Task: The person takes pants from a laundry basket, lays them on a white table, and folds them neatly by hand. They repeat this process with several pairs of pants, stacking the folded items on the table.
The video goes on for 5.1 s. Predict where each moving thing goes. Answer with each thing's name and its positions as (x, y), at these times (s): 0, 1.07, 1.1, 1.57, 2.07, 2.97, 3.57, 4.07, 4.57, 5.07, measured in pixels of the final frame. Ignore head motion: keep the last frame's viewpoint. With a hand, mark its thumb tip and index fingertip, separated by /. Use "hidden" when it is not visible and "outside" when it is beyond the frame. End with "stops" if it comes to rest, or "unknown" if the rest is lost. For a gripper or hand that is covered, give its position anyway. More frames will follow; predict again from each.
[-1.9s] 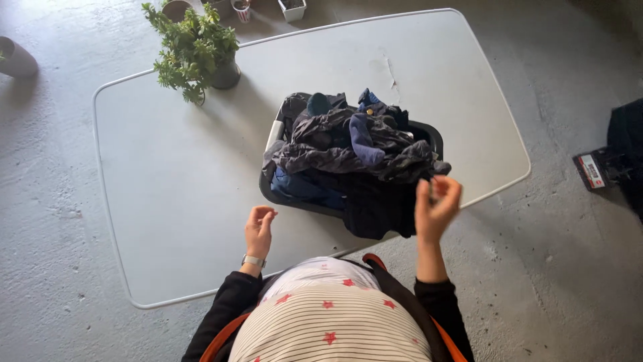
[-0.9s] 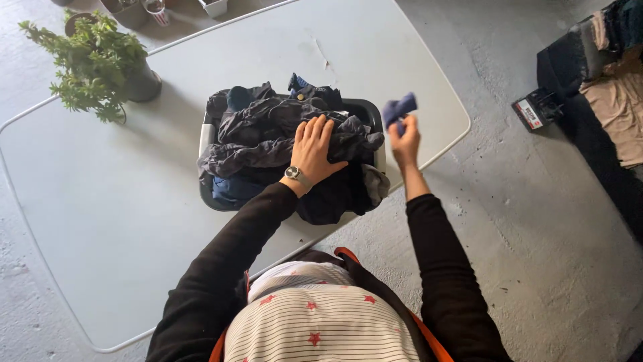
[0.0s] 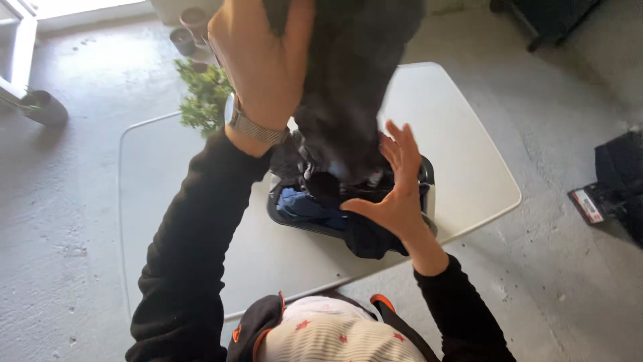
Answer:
navy-gray drawstring pants: (347, 85) outside outside outside outside outside outside outside outside outside
right hand: (344, 201)/(407, 131) outside outside outside outside outside outside outside outside outside

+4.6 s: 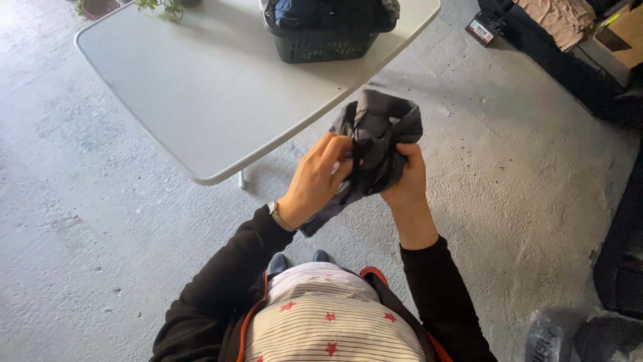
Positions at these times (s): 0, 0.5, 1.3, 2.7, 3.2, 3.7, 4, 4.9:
navy-gray drawstring pants: (370, 149) (351, 163) (362, 170) (398, 140) (352, 195) (298, 169) (271, 154) (209, 114)
left hand: (355, 159)/(352, 148) (333, 195)/(329, 194) (358, 166)/(333, 152) (367, 126)/(355, 115) (337, 204)/(321, 209) (267, 192)/(256, 176) (238, 183)/(230, 171) (198, 105)/(181, 89)
right hand: (396, 146)/(383, 129) (374, 139)/(374, 141) (397, 163)/(394, 143) (438, 119)/(455, 102) (381, 194)/(382, 181) (339, 164)/(334, 142) (314, 146)/(308, 138) (194, 104)/(189, 85)

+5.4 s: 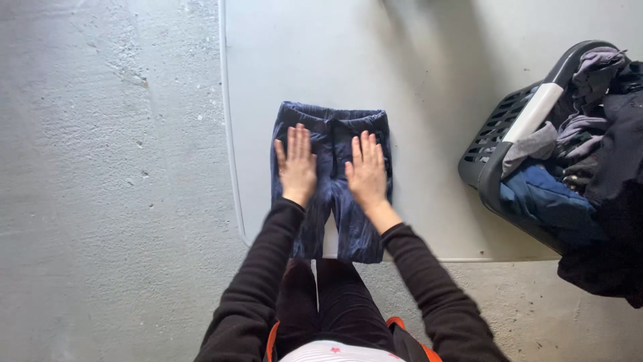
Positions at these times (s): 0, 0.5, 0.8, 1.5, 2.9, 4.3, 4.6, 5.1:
navy-gray drawstring pants: (333, 179) (336, 176) (339, 181) (326, 201) (322, 213) (373, 216) (390, 202) (373, 192)
left hand: (315, 153)/(309, 128) (323, 188)/(319, 161) (301, 197)/(294, 172) (272, 258)/(260, 239) (290, 321)/(284, 310) (397, 123)/(387, 126) (398, 165)/(406, 166) (380, 159)/(403, 148)
right hand: (346, 161)/(352, 136) (361, 193)/(368, 166) (376, 199)/(392, 179) (382, 260)/(394, 245) (304, 296)/(315, 280) (379, 307)/(374, 302) (388, 268)/(399, 256) (335, 209)/(350, 182)

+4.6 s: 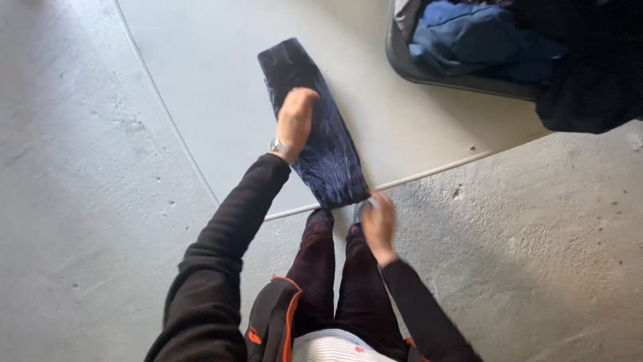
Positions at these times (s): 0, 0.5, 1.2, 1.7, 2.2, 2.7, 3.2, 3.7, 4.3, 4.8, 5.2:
navy-gray drawstring pants: (320, 136) (307, 136) (303, 136) (306, 134) (299, 129) (309, 137) (304, 151) (322, 174) (326, 184) (327, 187) (309, 163)
left hand: (309, 98)/(316, 94) (305, 104)/(318, 83) (295, 95)/(309, 75) (299, 95)/(306, 72) (308, 132)/(308, 106) (305, 160)/(297, 137) (338, 226)/(328, 220) (368, 268)/(358, 260) (371, 273)/(348, 259) (338, 234)/(352, 216) (348, 233)/(340, 215)
right hand: (368, 209)/(372, 193) (284, 167)/(285, 136) (295, 130)/(288, 109) (310, 208)/(300, 188) (308, 148)/(306, 124) (356, 227)/(356, 210) (345, 229)/(351, 217) (367, 263)/(375, 256) (380, 270)/(388, 252) (390, 278)/(391, 268) (366, 199)/(360, 199)

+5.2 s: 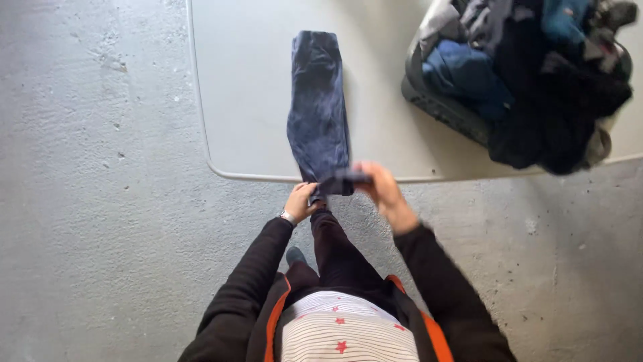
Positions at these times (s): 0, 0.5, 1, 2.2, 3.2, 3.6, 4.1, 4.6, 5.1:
navy-gray drawstring pants: (320, 121) (318, 112) (320, 112) (327, 121) (325, 117) (328, 114) (327, 112) stops
left hand: (323, 205)/(323, 185) (310, 174)/(304, 165) (329, 166)/(326, 142) (340, 127)/(356, 116) (335, 118)/(326, 110) (331, 114)/(329, 101) (329, 118)/(325, 107) (340, 100)/(333, 93) (343, 127)/(350, 120)
right hand: (363, 164)/(355, 164) (342, 104)/(345, 109) (323, 177)/(330, 155) (318, 177)/(312, 166) (317, 168)/(319, 143) (319, 167)/(320, 142) (319, 168)/(320, 141) (318, 167)/(319, 141) (318, 172)/(320, 149)

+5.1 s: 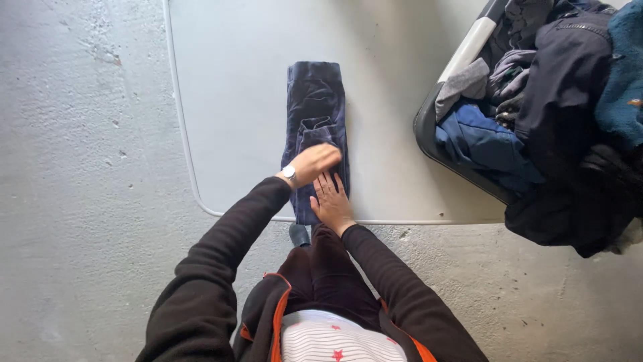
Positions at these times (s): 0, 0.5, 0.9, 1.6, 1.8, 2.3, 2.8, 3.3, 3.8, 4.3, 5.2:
navy-gray drawstring pants: (316, 141) (320, 130) (321, 138) (311, 134) (314, 137) (309, 123) (311, 124) (315, 124) (318, 130) (316, 123) (318, 128)
left hand: (337, 156)/(344, 148) (336, 148)/(352, 131) (316, 134)/(316, 129) (318, 150)/(326, 126) (306, 119)/(316, 106) (321, 146)/(330, 140) (321, 131)/(339, 110) (321, 121)/(341, 107) (332, 113)/(345, 109) (320, 112)/(332, 112) (341, 99)/(357, 75)
right hand: (310, 198)/(312, 174) (309, 215)/(314, 189) (329, 210)/(327, 198) (331, 126)/(325, 132) (339, 175)/(339, 171) (335, 207)/(344, 187) (297, 176)/(317, 152) (310, 163)/(314, 148) (311, 192)/(316, 176) (326, 156)/(336, 154) (316, 187)/(323, 163)

